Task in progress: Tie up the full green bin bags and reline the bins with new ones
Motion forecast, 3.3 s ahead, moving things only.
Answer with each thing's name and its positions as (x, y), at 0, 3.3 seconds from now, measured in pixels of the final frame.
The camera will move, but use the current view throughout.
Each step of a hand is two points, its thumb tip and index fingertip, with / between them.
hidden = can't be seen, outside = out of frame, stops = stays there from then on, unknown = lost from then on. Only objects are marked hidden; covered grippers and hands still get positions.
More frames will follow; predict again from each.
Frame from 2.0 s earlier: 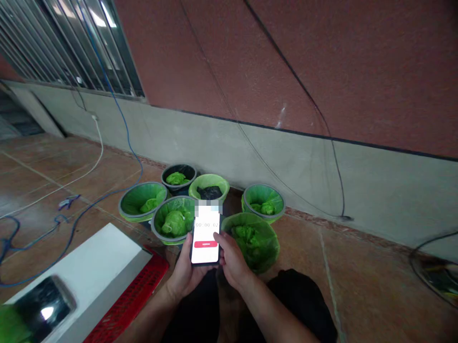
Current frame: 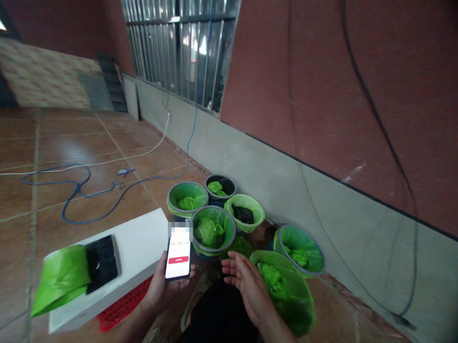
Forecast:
crumpled green plastic bundle: (273, 280) (275, 271)
left hand: (173, 253)/(188, 256) (258, 241)/(252, 242)
right hand: (238, 257)/(229, 256) (267, 273)/(264, 268)

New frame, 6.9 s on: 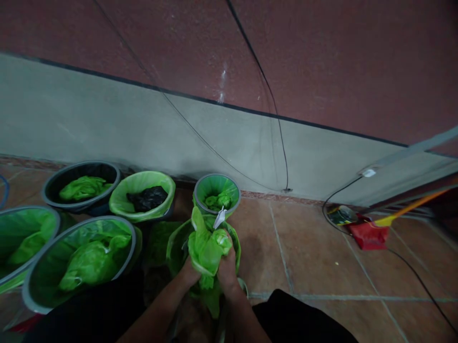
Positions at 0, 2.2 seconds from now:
crumpled green plastic bundle: (208, 251) (197, 263)
left hand: (212, 248)/(212, 242) (187, 246)/(195, 242)
right hand: (212, 246)/(223, 228) (193, 267)/(197, 235)

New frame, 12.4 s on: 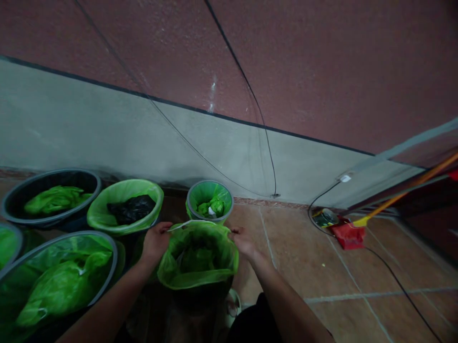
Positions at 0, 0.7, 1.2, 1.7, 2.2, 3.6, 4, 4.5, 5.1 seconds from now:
green drawstring bin bag: (198, 255) (202, 258) (202, 266) (203, 265) (201, 270) (202, 266) (202, 266) (201, 261) (196, 264)
left hand: (169, 232)/(171, 226) (157, 243)/(164, 238) (175, 246)/(181, 232) (190, 238)/(192, 242) (186, 234)/(183, 238) (196, 241)/(196, 244) (199, 243)/(196, 246) (186, 225)/(182, 227) (179, 219)/(174, 223)
right hand: (229, 238)/(228, 238) (244, 235)/(241, 236) (217, 248)/(214, 232) (199, 246)/(197, 239) (193, 246)/(191, 252) (203, 241)/(202, 244) (203, 240)/(202, 243) (215, 237)/(213, 234) (226, 278)/(224, 281)

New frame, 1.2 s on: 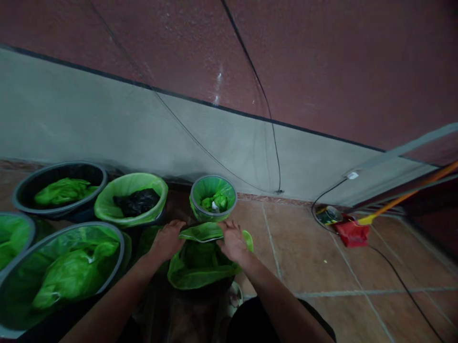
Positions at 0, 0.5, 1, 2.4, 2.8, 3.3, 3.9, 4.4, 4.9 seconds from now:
left hand: (180, 239)/(185, 226) (194, 231)/(196, 235) (190, 227)/(187, 231) (200, 234)/(200, 237) (203, 236)/(200, 239) (190, 218)/(186, 221) (183, 212)/(179, 216) (212, 253)/(206, 260) (210, 244)/(212, 244)
right hand: (220, 242)/(217, 226) (203, 240)/(201, 232) (197, 239)/(195, 245) (206, 234)/(206, 238) (207, 234)/(206, 236) (219, 230)/(216, 228) (229, 271)/(227, 274) (217, 241)/(216, 245) (223, 237)/(216, 238)

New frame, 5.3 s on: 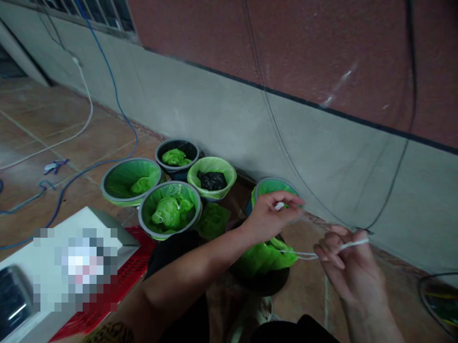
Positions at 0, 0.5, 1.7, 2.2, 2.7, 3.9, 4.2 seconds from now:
green drawstring bin bag: (263, 257) (260, 258) (281, 260) (266, 258) (260, 257) (271, 253) (275, 255)
left hand: (301, 208)/(301, 206) (299, 207)/(304, 212) (294, 263)/(291, 272) (286, 239)/(281, 245) (277, 244)/(278, 248) (277, 228)/(284, 233) (280, 229)/(282, 234)
right hand: (348, 227)/(325, 225) (268, 238)/(270, 247) (312, 215)/(305, 208) (278, 232)/(274, 239) (283, 256)/(283, 260) (295, 224)/(289, 233) (320, 220)/(308, 233)

